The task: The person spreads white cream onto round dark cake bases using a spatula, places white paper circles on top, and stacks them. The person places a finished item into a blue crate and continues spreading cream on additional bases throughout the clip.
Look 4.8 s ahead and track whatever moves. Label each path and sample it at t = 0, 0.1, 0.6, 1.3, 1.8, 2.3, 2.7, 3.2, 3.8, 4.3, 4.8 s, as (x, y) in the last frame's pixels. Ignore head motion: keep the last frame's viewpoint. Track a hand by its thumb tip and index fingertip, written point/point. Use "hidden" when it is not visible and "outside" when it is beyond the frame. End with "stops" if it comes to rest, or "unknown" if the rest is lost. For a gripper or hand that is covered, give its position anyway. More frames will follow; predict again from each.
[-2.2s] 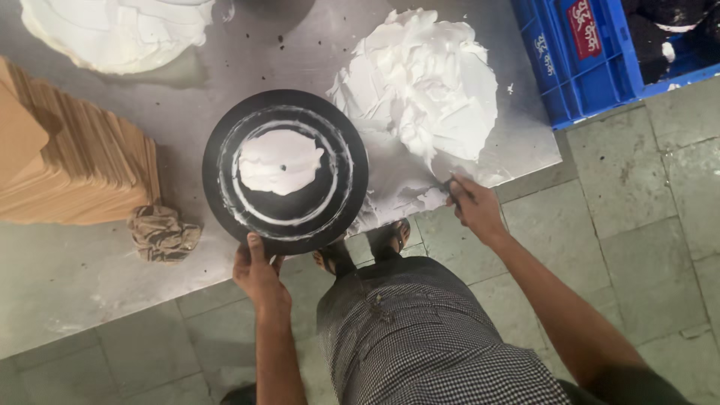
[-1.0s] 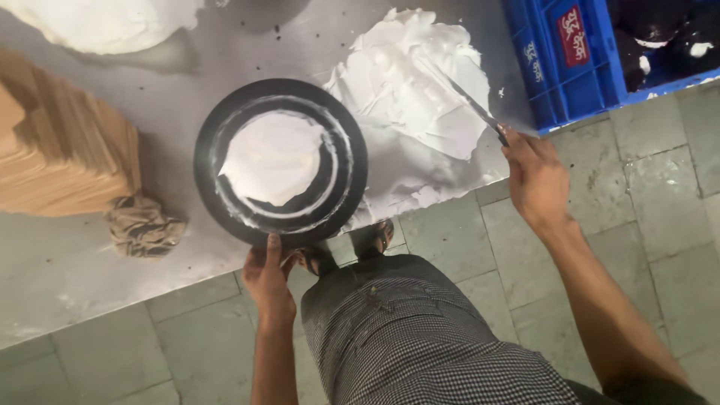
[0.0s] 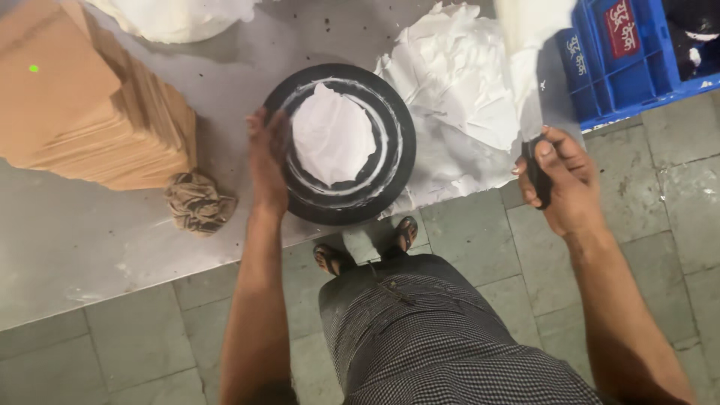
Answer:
metal icing spatula with black handle: (530, 113) (524, 118) (395, 129) (387, 158) (392, 160) (384, 174) (384, 167) (381, 158) (388, 154) (376, 179) (387, 166)
left hand: (249, 124)/(262, 107) (262, 121)/(270, 108) (247, 176)/(228, 169) (252, 146)/(251, 135) (287, 182)/(283, 172) (230, 206)/(201, 187) (206, 213)/(194, 192) (271, 185)/(277, 187) (268, 210)/(283, 210) (266, 166)/(267, 169) (353, 226)/(347, 206)
right hand: (542, 147)/(535, 136) (539, 154)/(532, 140) (438, 181)/(424, 167) (424, 195)/(409, 181) (424, 200)/(408, 184) (417, 209)/(401, 193) (418, 202)/(392, 183) (410, 195)/(391, 175) (419, 189)/(394, 171) (410, 205)/(390, 191) (427, 198)/(414, 184)

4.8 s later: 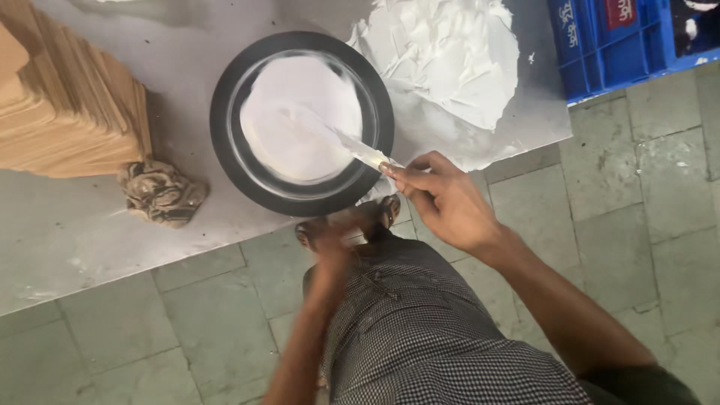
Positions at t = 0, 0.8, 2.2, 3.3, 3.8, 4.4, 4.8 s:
metal icing spatula with black handle: (362, 152) (485, 71) (375, 4) (283, 133) (292, 154) (248, 135) (245, 151)
left hand: (330, 213)/(323, 191) (294, 219)/(289, 208) (284, 187)/(291, 179) (297, 179)/(282, 169) (279, 174)/(270, 169) (310, 184)/(296, 179) (302, 186)/(285, 180)
right hand: (406, 186)/(392, 171) (511, 111)/(502, 97) (431, 15)/(445, 20) (301, 106)/(307, 87) (301, 117)/(300, 107) (271, 111)/(270, 110) (254, 131)/(246, 138)

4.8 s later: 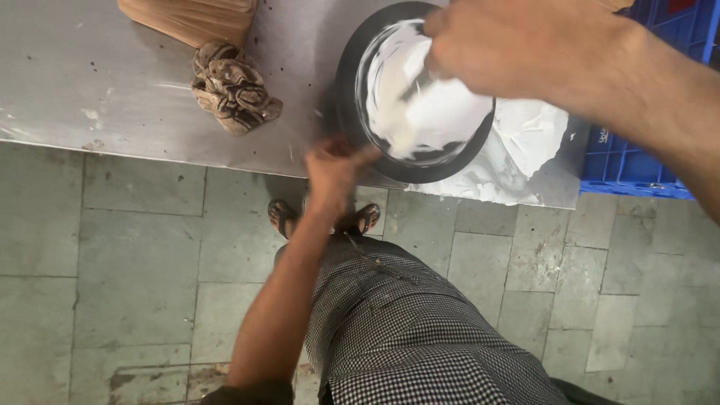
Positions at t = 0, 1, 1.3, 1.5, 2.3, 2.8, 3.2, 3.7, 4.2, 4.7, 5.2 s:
black cake turntable with frosted cake: (415, 92) (413, 98) (396, 98) (388, 98) (401, 97) (410, 95) (413, 94) (412, 94) (412, 93) (408, 95) (410, 98)
metal icing spatula with black handle: (419, 83) (398, 80) (525, 118) (569, 132) (610, 69) (434, 83) (427, 103) (418, 91) (421, 99) (425, 120) (418, 112)
left hand: (373, 150)/(350, 139) (365, 148)/(355, 149) (396, 222)/(389, 208) (367, 196)/(359, 183) (348, 163)/(339, 153) (353, 129)/(341, 119) (364, 142)/(350, 134) (375, 145)/(365, 140) (370, 147)/(354, 139) (361, 137)/(346, 135) (373, 150)/(359, 149)
right hand: (451, 69)/(423, 72) (454, 53)/(442, 42) (628, 76)/(625, 56) (575, 165)/(573, 145) (615, 107)/(613, 92) (502, 86)/(491, 73) (471, 72)/(475, 74) (458, 76)/(454, 63) (453, 87)/(444, 68) (459, 85)/(467, 81) (457, 74)/(460, 76)

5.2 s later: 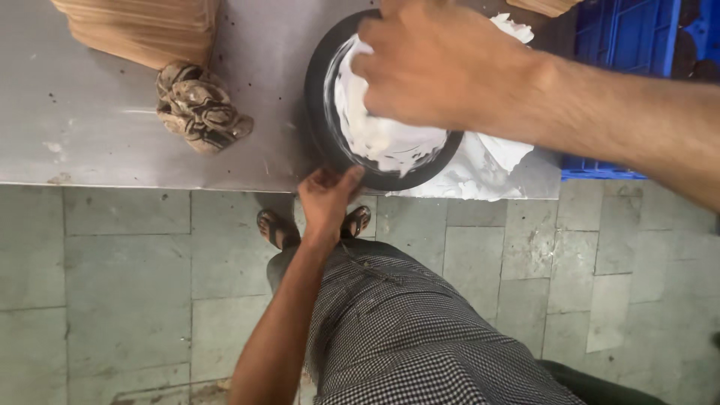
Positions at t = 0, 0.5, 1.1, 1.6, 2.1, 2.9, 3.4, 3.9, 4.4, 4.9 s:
black cake turntable with frosted cake: (382, 104) (383, 102) (379, 102) (384, 104) (383, 99) (383, 103) (390, 102) (366, 99) (387, 102) (389, 101)
metal icing spatula with black handle: (384, 121) (376, 114) (367, 106) (360, 99) (405, 48) (537, 130) (497, 212) (488, 188) (466, 228) (423, 249)
left hand: (349, 158)/(336, 158) (342, 156)/(327, 150) (339, 150)/(328, 145) (369, 171)/(359, 169) (258, 80)/(273, 95) (249, 118)/(266, 125) (327, 176)/(319, 161) (247, 153)/(249, 146) (282, 172)/(303, 172) (291, 150)/(310, 159)
right hand: (419, 81)/(422, 83) (406, 87)/(411, 83) (415, 85)/(419, 78) (406, 81)/(402, 80) (408, 122)/(416, 122) (549, 151)/(543, 142) (498, 240)/(499, 227) (481, 216)/(488, 200) (457, 261)/(468, 245) (425, 267)/(411, 272)

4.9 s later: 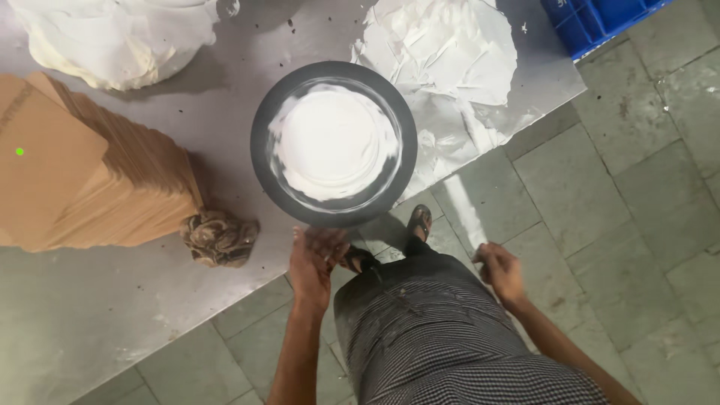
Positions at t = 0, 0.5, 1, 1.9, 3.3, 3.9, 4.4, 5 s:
metal icing spatula with black handle: (470, 223) (414, 156) (427, 179) (451, 181) (429, 119) (399, 138) (400, 144) (393, 151)
left hand: (293, 226)/(316, 217) (299, 196)/(313, 186) (355, 230)/(339, 217) (274, 238)/(270, 241) (450, 242)/(444, 202) (468, 225)/(427, 167) (469, 227)/(426, 169) (465, 233)/(423, 176)
right hand: (481, 239)/(471, 249) (434, 192)/(434, 157) (454, 222)/(451, 188) (471, 204)/(468, 179) (472, 157)/(456, 142) (445, 175)/(428, 157) (442, 178)/(426, 160) (439, 185)/(426, 168)

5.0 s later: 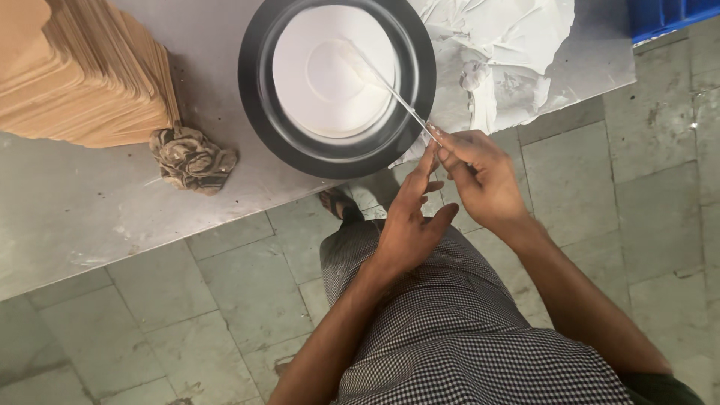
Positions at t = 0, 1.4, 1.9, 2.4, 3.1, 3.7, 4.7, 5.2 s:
metal icing spatula with black handle: (403, 104) (398, 111) (395, 112) (391, 116) (466, 100) (532, 182) (439, 122) (412, 134)
left hand: (458, 212)/(429, 140) (452, 213)/(422, 144) (450, 212)/(421, 146) (449, 215)/(419, 149) (389, 217)/(375, 192) (371, 161)/(357, 157) (277, 159)/(325, 137) (289, 164)/(341, 142)
right hand: (444, 154)/(435, 132) (438, 161)/(427, 137) (436, 161)/(425, 136) (437, 165)/(422, 141) (489, 165)/(485, 141) (526, 207)/(537, 186) (485, 141)/(471, 127) (444, 151)/(420, 132)

